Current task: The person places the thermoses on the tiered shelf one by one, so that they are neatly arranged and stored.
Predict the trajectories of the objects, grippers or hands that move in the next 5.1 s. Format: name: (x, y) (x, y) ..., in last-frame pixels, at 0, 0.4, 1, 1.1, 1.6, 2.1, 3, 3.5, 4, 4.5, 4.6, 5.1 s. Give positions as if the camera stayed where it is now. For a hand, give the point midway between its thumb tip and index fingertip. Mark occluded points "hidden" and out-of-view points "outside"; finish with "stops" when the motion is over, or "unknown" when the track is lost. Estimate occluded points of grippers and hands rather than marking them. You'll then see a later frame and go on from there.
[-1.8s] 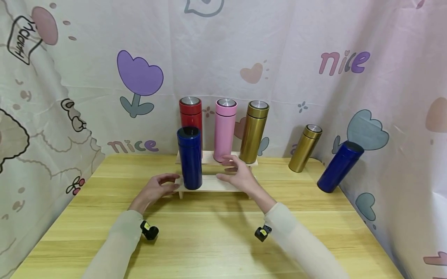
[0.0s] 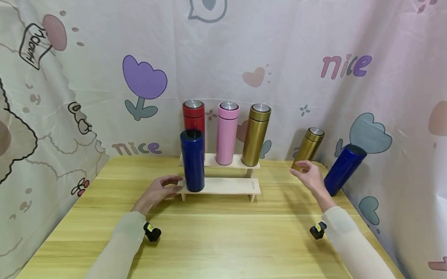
gold thermos: (308, 150) (308, 150) (308, 150) (308, 150) (308, 150) (308, 150) (307, 151) (305, 153) (309, 151) (304, 151) (302, 151) (297, 151)
right hand: (291, 167) (300, 167) (306, 167) (306, 167) (306, 167) (301, 166) (300, 165) (300, 166) (300, 165) (295, 165) (293, 165) (287, 165)

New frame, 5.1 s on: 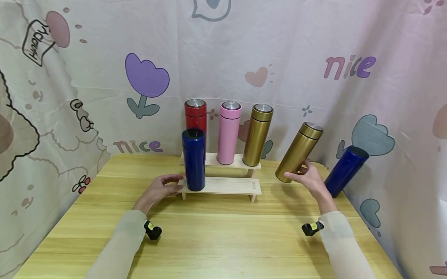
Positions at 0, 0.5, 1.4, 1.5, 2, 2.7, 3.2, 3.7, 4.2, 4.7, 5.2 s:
gold thermos: (299, 152) (292, 154) (276, 157) (274, 157) (263, 159) (253, 162) (247, 162) (243, 162) (240, 161) (235, 160) (233, 162)
right hand: (289, 166) (282, 169) (267, 172) (265, 173) (255, 174) (246, 178) (241, 178) (236, 180) (233, 177) (229, 177) (227, 177)

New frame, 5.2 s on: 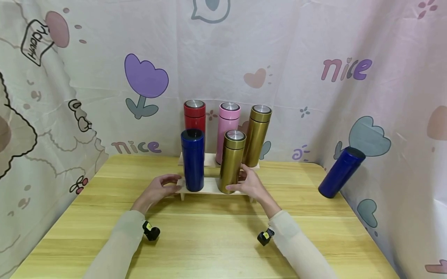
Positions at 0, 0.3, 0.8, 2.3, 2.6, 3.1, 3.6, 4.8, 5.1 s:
right hand: (225, 177) (223, 177) (221, 179) (220, 178) (220, 178) (220, 178) (220, 178) (232, 175) (243, 174)

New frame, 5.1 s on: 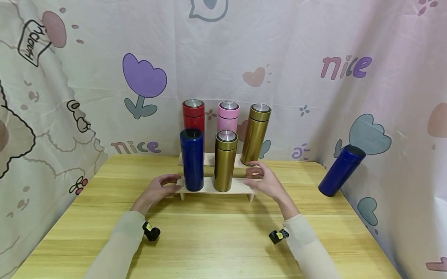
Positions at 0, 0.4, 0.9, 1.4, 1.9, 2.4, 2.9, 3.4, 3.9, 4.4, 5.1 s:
right hand: (242, 174) (262, 172) (284, 172) (304, 178) (321, 184) (337, 187) (340, 190) (337, 186) stops

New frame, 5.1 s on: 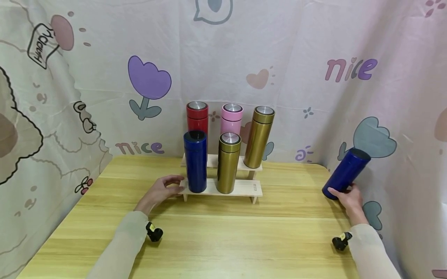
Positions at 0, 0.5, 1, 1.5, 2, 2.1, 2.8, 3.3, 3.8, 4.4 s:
blue thermos: (346, 174) (346, 174) (339, 171) (329, 169) (320, 168) (318, 167) (309, 167) (301, 168) (295, 166) (290, 167)
right hand: (339, 187) (339, 188) (333, 184) (322, 182) (312, 180) (311, 179) (302, 179) (295, 180) (289, 179) (283, 178)

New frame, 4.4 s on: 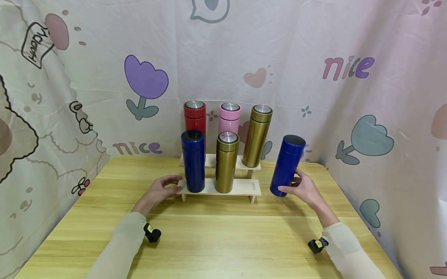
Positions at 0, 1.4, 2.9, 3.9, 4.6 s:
blue thermos: (288, 166) (270, 162) (259, 163) stops
right hand: (282, 177) (263, 175) (252, 176) stops

